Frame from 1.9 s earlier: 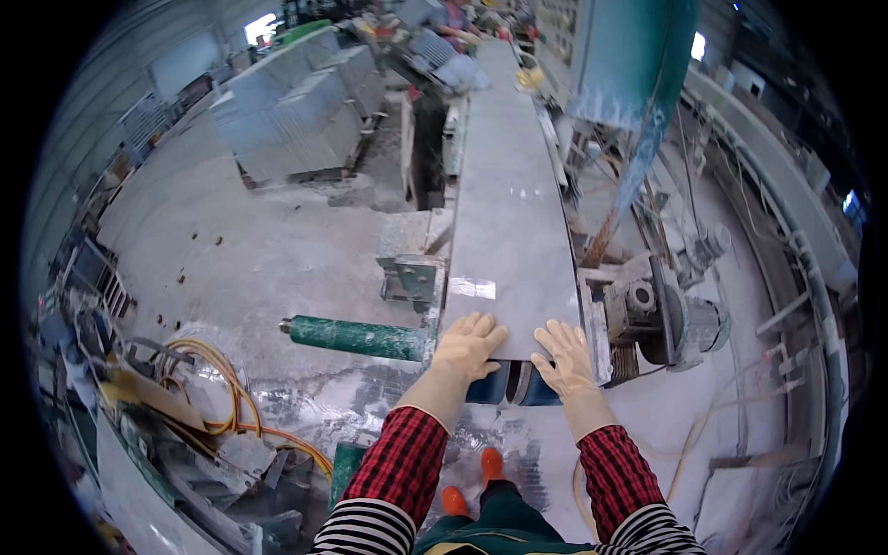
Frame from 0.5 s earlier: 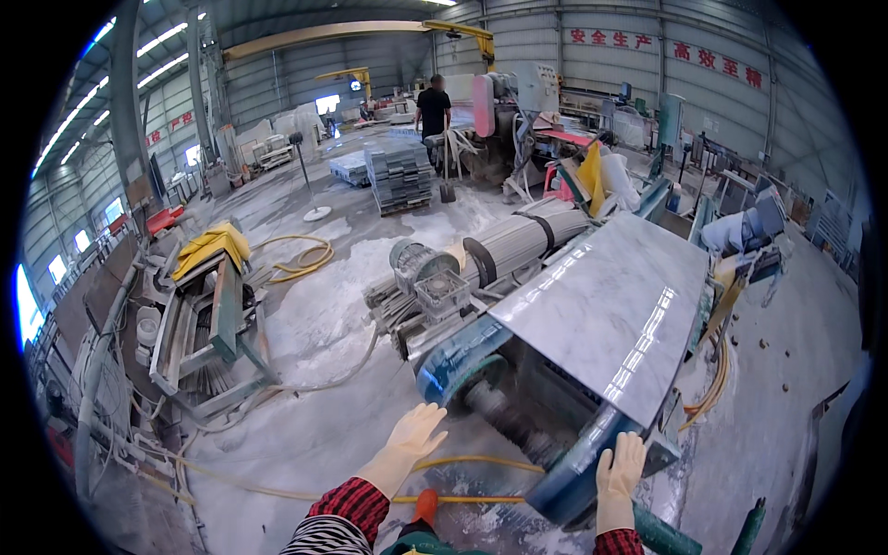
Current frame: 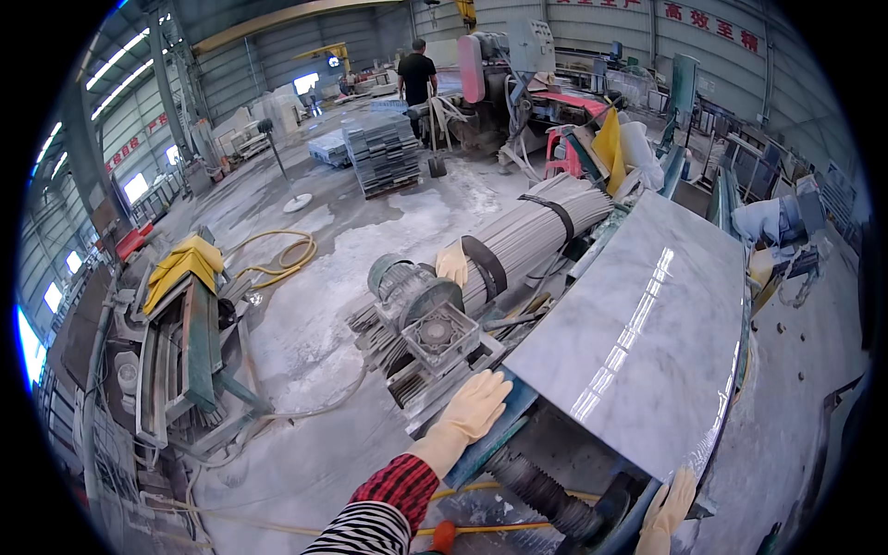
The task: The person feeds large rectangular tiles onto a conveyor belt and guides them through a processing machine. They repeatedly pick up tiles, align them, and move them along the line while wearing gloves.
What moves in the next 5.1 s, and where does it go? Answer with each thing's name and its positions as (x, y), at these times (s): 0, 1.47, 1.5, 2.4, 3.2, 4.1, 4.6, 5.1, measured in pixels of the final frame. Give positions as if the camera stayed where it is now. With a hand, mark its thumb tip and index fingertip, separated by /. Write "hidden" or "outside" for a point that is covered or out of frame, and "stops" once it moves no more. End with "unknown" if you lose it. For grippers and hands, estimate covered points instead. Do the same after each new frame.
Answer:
right hand: (667, 488)/(685, 471) (666, 490)/(679, 476) (667, 491)/(680, 476) (664, 493)/(677, 478) (668, 500)/(675, 485) (664, 501)/(677, 487) (658, 500)/(673, 485) (656, 502)/(670, 489)

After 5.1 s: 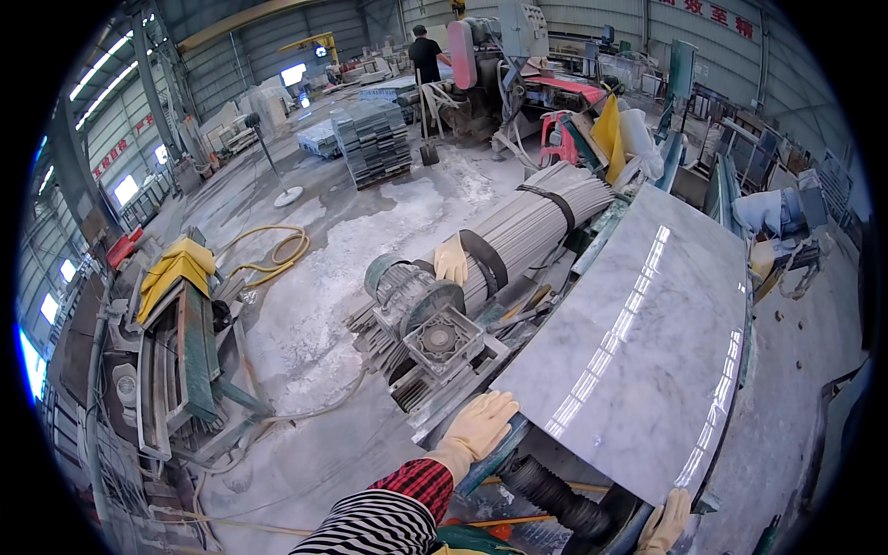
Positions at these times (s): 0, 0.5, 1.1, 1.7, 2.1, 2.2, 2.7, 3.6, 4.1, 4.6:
left hand: (508, 424)/(515, 405) (507, 427)/(514, 408) (504, 430)/(512, 410) (500, 433)/(508, 413) (499, 435)/(508, 415) (498, 436)/(507, 415) (496, 438)/(506, 418) (492, 443)/(502, 422) stops
right hand: (662, 502)/(675, 488) (661, 505)/(673, 492) (661, 508)/(672, 495) (663, 510)/(672, 496) (658, 515)/(669, 498) (657, 515)/(669, 498) (656, 522)/(672, 506) (652, 523)/(665, 508) stops

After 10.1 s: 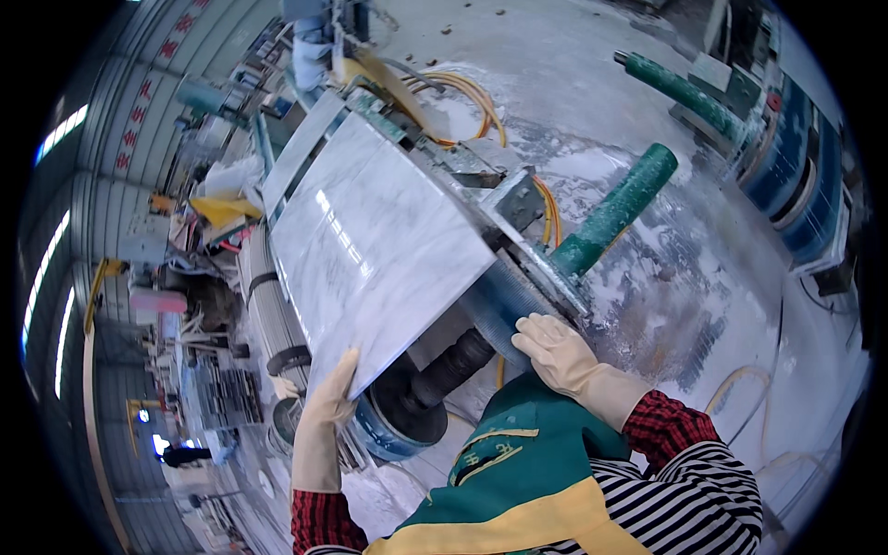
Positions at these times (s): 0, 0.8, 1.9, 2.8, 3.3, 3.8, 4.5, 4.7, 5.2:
white marble tile: (405, 284) (403, 294) (411, 291) (388, 360) (470, 357) (427, 387) (641, 247) (738, 236) (785, 239)
left hand: (351, 394)/(356, 353) (348, 399)/(356, 359) (385, 451)/(376, 437) (359, 440)/(372, 422) (367, 430)/(362, 415) (387, 362)/(389, 359) (529, 260)/(525, 276) (640, 225)/(626, 237) (707, 204)/(690, 222)
right hand: (537, 353)/(521, 338) (464, 377)/(454, 354) (448, 281)/(458, 282) (495, 331)/(499, 322) (537, 383)/(539, 381) (523, 392)/(529, 383) (685, 283)/(683, 273) (768, 253)/(763, 246) (809, 270)/(802, 272)

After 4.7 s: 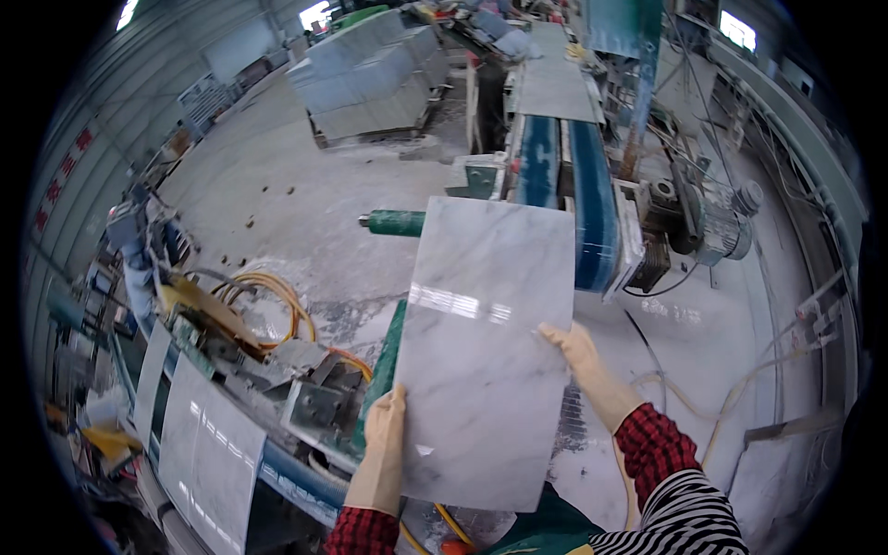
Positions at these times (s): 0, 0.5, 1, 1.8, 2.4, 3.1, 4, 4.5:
white marble tile: (486, 347) (563, 286) (550, 274) (555, 193) (555, 152) (552, 141) (532, 140) (532, 140)
left hand: (398, 388)/(401, 398) (462, 326)/(462, 345) (467, 349)/(483, 366) (479, 288)/(487, 297) (501, 279)/(515, 295) (510, 238)/(519, 248) (503, 241)/(508, 266) (311, 428)/(323, 425)
right hand: (538, 329)/(536, 322) (603, 297)/(599, 301) (595, 408)/(598, 420) (601, 309)/(596, 326) (608, 306)/(587, 322) (600, 253)/(577, 270) (602, 250)/(582, 267) (618, 303)/(598, 313)

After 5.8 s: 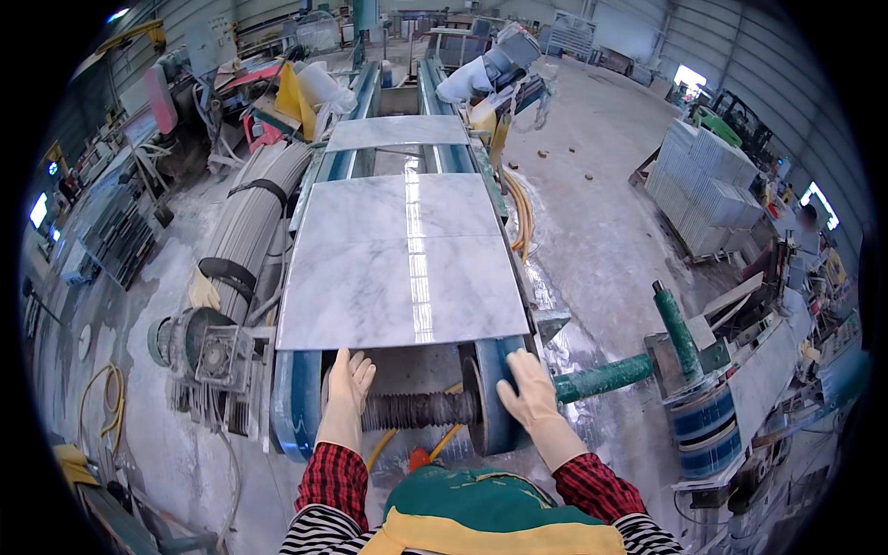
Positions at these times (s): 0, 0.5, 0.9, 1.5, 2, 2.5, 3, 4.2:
white marble tile: (400, 289) (399, 293) (410, 318) (399, 356) (400, 361) (395, 365) (398, 366) (407, 368)
left hand: (340, 349)/(349, 351) (357, 333)/(371, 332) (351, 361)/(367, 362) (357, 415)/(376, 422) (317, 390)/(311, 373) (319, 404)/(311, 383) (320, 407)/(312, 386) (388, 451)/(396, 411)
right hand: (508, 381)/(518, 359) (494, 393)/(506, 362) (494, 402)/(500, 375) (492, 401)/(497, 381) (472, 341)/(472, 318) (476, 349)/(476, 324) (478, 353)/(478, 328) (497, 417)/(494, 401)

